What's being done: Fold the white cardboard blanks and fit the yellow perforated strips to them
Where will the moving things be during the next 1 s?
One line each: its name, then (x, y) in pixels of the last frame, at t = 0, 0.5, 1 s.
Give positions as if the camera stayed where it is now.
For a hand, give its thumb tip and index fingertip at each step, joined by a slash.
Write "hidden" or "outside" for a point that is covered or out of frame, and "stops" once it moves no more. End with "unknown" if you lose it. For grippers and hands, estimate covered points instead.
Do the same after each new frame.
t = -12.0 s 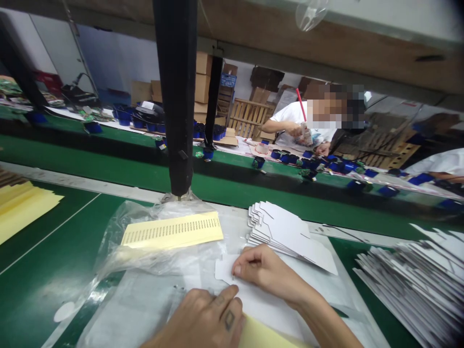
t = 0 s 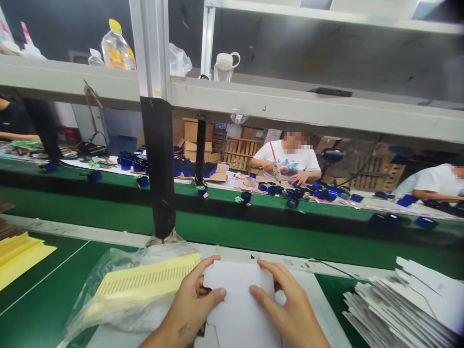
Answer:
stack of white cardboard blanks: (238, 304) (237, 316) (239, 311)
left hand: (225, 286)/(214, 257) (196, 279)/(200, 261) (175, 289)/(180, 271)
right hand: (257, 283)/(254, 264) (253, 294)/(256, 268) outside/(218, 290)

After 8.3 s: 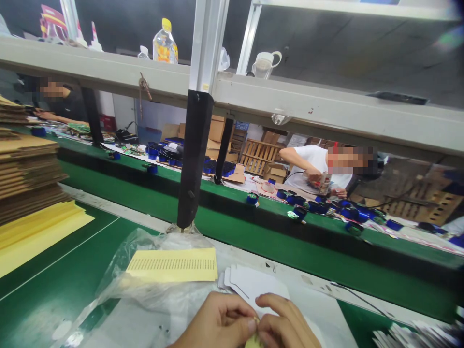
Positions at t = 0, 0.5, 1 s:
yellow label strip: (254, 341) (256, 342) outside
left hand: (258, 322)/(256, 325) (237, 321)/(245, 323) (240, 323)/(245, 317)

